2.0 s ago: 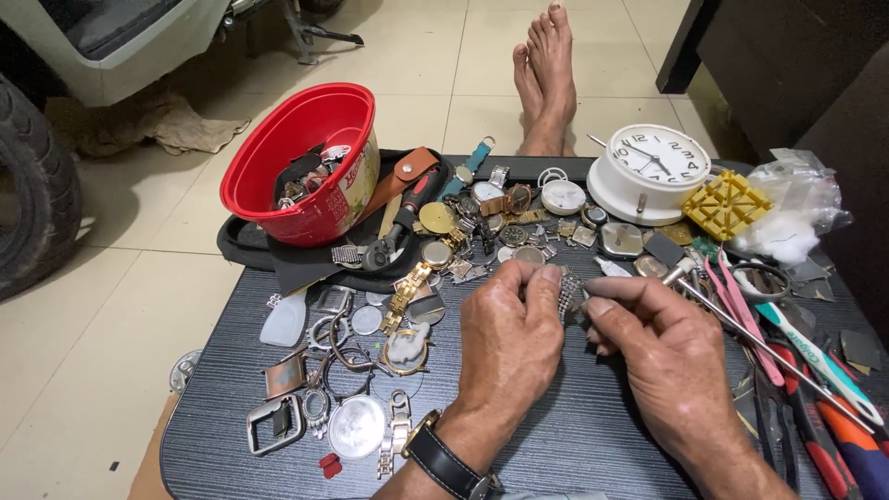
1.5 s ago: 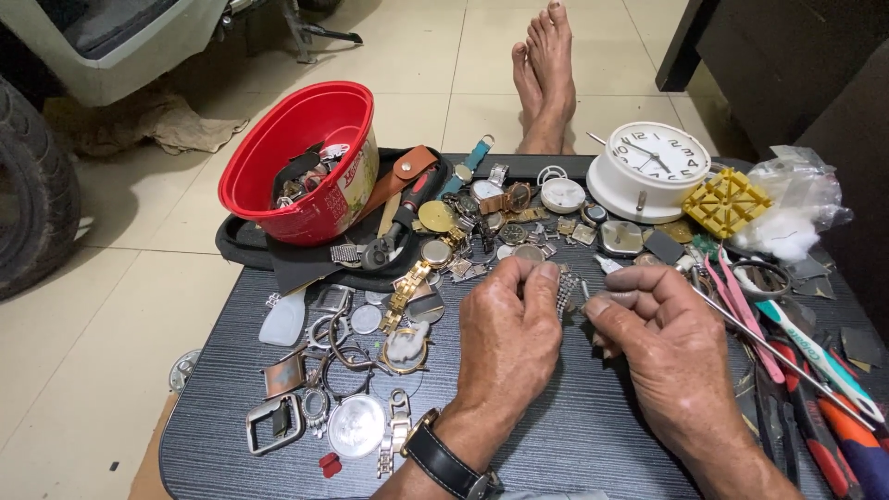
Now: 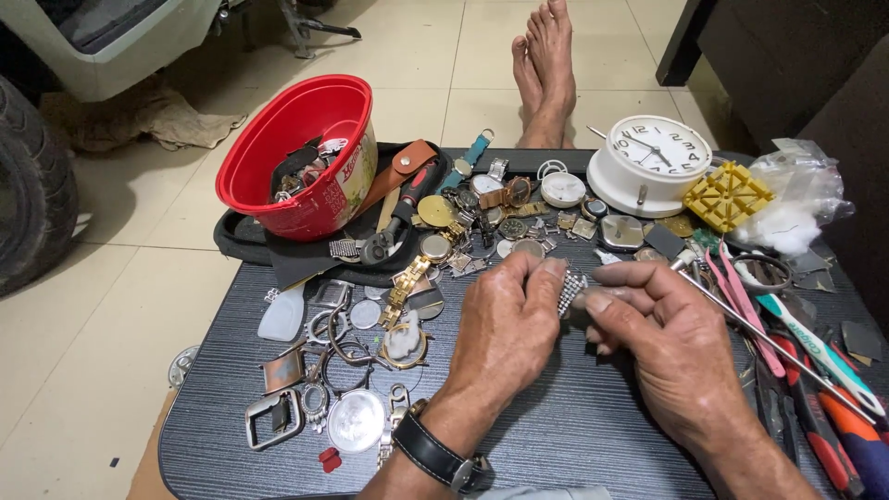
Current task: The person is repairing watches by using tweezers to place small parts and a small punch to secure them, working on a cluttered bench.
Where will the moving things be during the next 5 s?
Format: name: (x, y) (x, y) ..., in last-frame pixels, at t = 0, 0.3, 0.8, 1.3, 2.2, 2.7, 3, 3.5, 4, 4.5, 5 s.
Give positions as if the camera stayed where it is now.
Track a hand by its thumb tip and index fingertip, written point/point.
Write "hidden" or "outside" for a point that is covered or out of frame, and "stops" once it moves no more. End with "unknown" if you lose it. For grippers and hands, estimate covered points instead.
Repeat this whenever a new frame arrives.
silver square watch with link bracelet: (571, 289) (571, 296) (566, 302) (561, 305) (562, 305) (560, 307) (561, 307) (437, 211) (350, 260) (334, 299) (334, 299)
small watchmaker's hammer: (747, 328) (747, 328) (747, 328) (689, 283) (620, 286) (611, 290) (603, 291) (605, 284) (594, 290) (605, 284) (627, 287)
left hand: (556, 268)/(555, 303) (561, 271)/(550, 317) (571, 307)/(593, 290) (564, 307)/(569, 296) (571, 308)/(570, 299) (569, 308)/(570, 301) (569, 309)/(570, 304) (427, 218)/(424, 210) (355, 265)/(353, 265) (457, 245)/(436, 226) (458, 248)/(438, 241)
right hand: (599, 307)/(597, 281) (590, 315)/(584, 281) (599, 298)/(586, 285) (685, 294)/(718, 284) (632, 308)/(644, 300) (625, 309)/(632, 307) (618, 312)/(627, 313) (623, 310)/(614, 288) (615, 314)/(607, 292) (625, 313)/(610, 286) (642, 309)/(631, 286)

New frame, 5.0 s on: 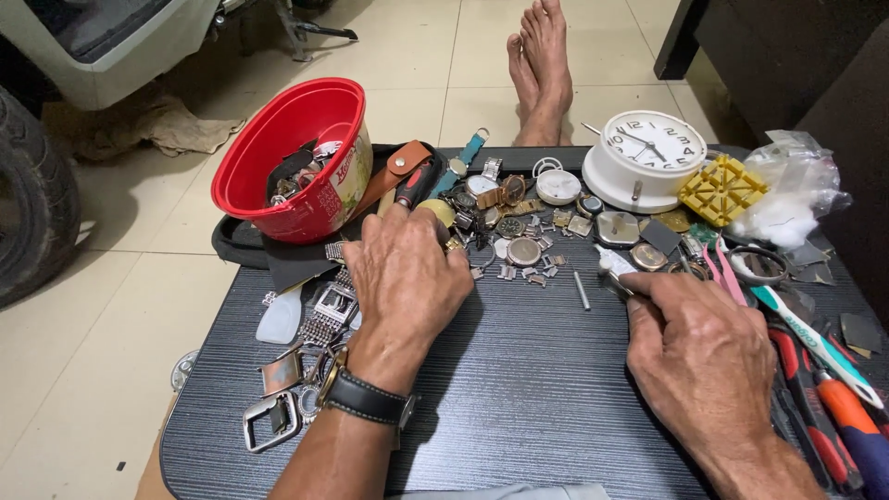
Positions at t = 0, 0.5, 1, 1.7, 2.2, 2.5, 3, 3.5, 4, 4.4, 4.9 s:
small watchmaker's hammer: (622, 287) (628, 282) (674, 263) (736, 294) stops
small steel pin punch: (581, 290) (581, 290) (581, 290) (574, 272) (559, 267) (554, 279) (554, 284) (569, 259) (565, 277) hidden hidden
short silver watch band segment: hidden hidden hidden hidden hidden hidden (468, 252) (534, 264) (545, 292) (544, 292) (558, 283)
left hand: (454, 251)/(434, 244) (463, 239)/(448, 228) (485, 290)/(472, 261) (478, 287)/(469, 270) (472, 270)/(475, 268) (468, 290)/(458, 265) (470, 263)/(465, 273) (525, 271)/(536, 251) (539, 286)/(548, 280) (533, 282)/(545, 283) (542, 286)/(550, 283)
right hand: (640, 309)/(629, 286) (643, 314)/(650, 297) (702, 281)/(705, 272) (589, 288)/(601, 312) (576, 297)/(575, 284) (565, 306)/(571, 275) (563, 315)/(563, 298) (579, 285)/(568, 275) (571, 297)/(556, 274) (567, 302)/(556, 289) (575, 297)/(561, 284)

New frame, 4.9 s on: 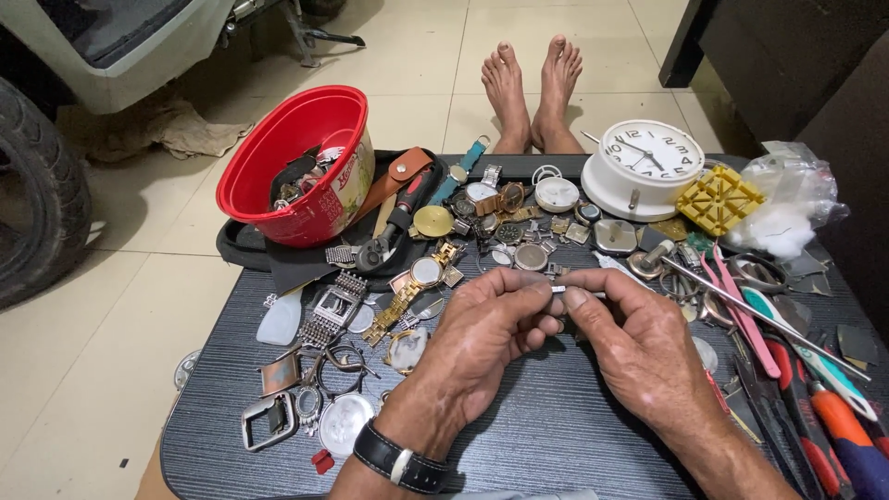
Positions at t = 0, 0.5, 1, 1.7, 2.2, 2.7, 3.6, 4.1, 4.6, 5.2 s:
short silver watch band segment: (557, 289) (559, 290) (519, 286) (523, 287) (533, 288) (519, 274) (543, 313) (559, 314) (554, 309) (555, 303)
yellow watch band holder block: (720, 200) (720, 200) (720, 200) (720, 200) (714, 204) (593, 285) (557, 336) stops
left hand: (541, 291)/(549, 289) (549, 297)/(551, 292) (532, 290)/(530, 284) (536, 294)/(536, 291) (541, 297)/(540, 296) (530, 280)/(533, 261) (552, 323)/(552, 317) (547, 326)/(556, 310) (540, 322)/(544, 302) (530, 318)/(545, 300)
right hand: (574, 304)/(560, 290) (576, 302)/(561, 292) (585, 298)/(571, 277) (598, 294)/(598, 261) (708, 234)/(769, 148) (594, 331)/(618, 230) (608, 314)/(592, 265) (587, 327)/(591, 283) stops

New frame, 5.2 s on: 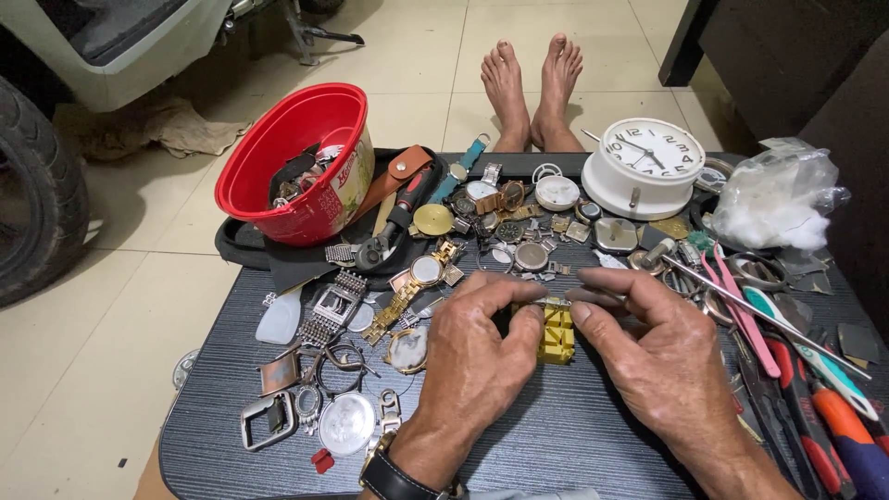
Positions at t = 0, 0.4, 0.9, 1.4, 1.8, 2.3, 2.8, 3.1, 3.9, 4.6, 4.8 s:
left hand: (528, 317)/(543, 298) (534, 314)/(544, 302) (536, 316)/(543, 304) (539, 316)/(544, 304) stops
right hand: (581, 323)/(582, 281) (579, 326)/(582, 282) (598, 296)/(585, 297) (606, 288)/(592, 296) (601, 290)/(591, 301) (601, 289)/(590, 301) (589, 294)/(580, 299) (587, 296)/(577, 299) (572, 286)/(580, 295) (561, 291)/(569, 298) (557, 291)/(566, 295)

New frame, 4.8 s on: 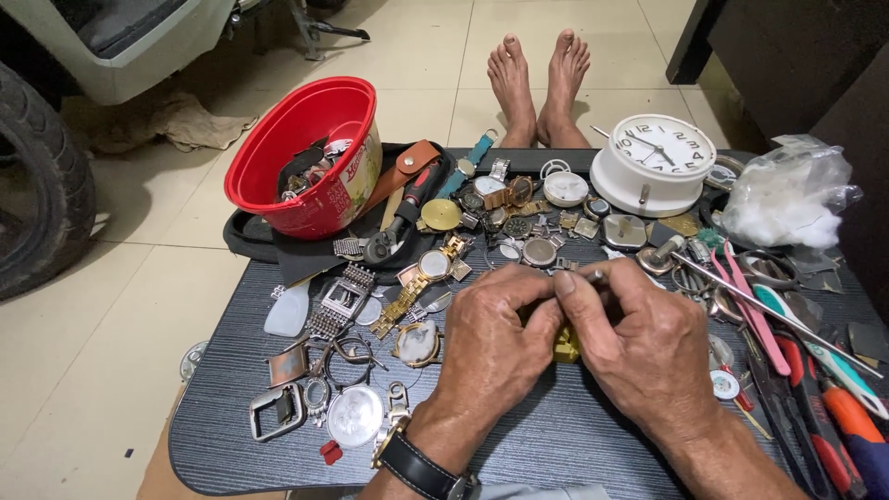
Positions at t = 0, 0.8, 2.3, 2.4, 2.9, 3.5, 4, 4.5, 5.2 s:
small watchmaker's hammer: (746, 299) (746, 299) (746, 299) (746, 299) (746, 299) (746, 299) (746, 299) (691, 262) (642, 253)
right hand: (567, 285)/(577, 289) (577, 285)/(575, 294) (577, 288)/(577, 296) (574, 292)/(574, 296) (571, 294)/(567, 286) (573, 297)/(568, 285) (626, 278)/(613, 268) (711, 271)/(730, 288) (669, 293)/(671, 281)

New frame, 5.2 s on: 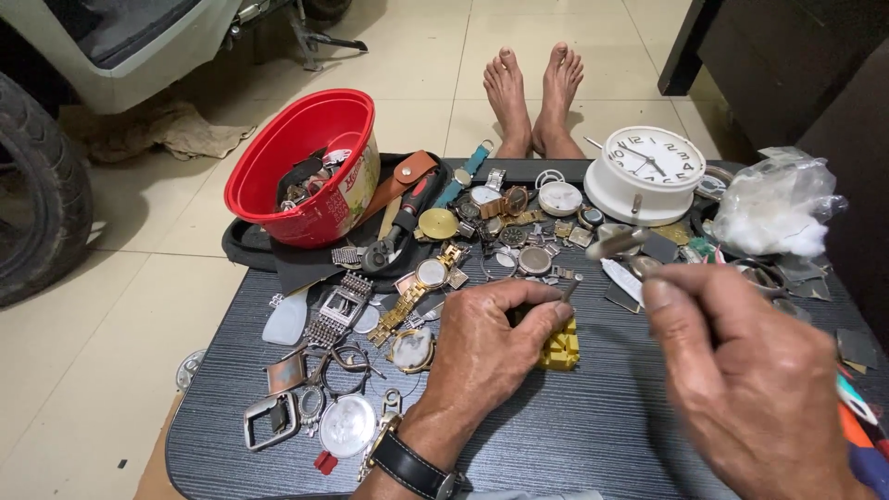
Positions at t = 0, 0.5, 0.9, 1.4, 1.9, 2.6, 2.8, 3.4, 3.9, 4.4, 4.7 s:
small watchmaker's hammer: (632, 261) (649, 250) (595, 268) (596, 270) (587, 275) (581, 282) (581, 281) (646, 263) (612, 286) (634, 267) (610, 285)
right hand: (659, 300)/(661, 289) (668, 290)/(664, 284) (572, 313)/(578, 291) (577, 302)/(570, 300) (576, 307)/(574, 308) (574, 314)/(573, 301) (574, 315)/(575, 303) (672, 305)/(662, 287) (647, 331)/(641, 310) (659, 308)/(659, 280) (635, 322)/(636, 306)

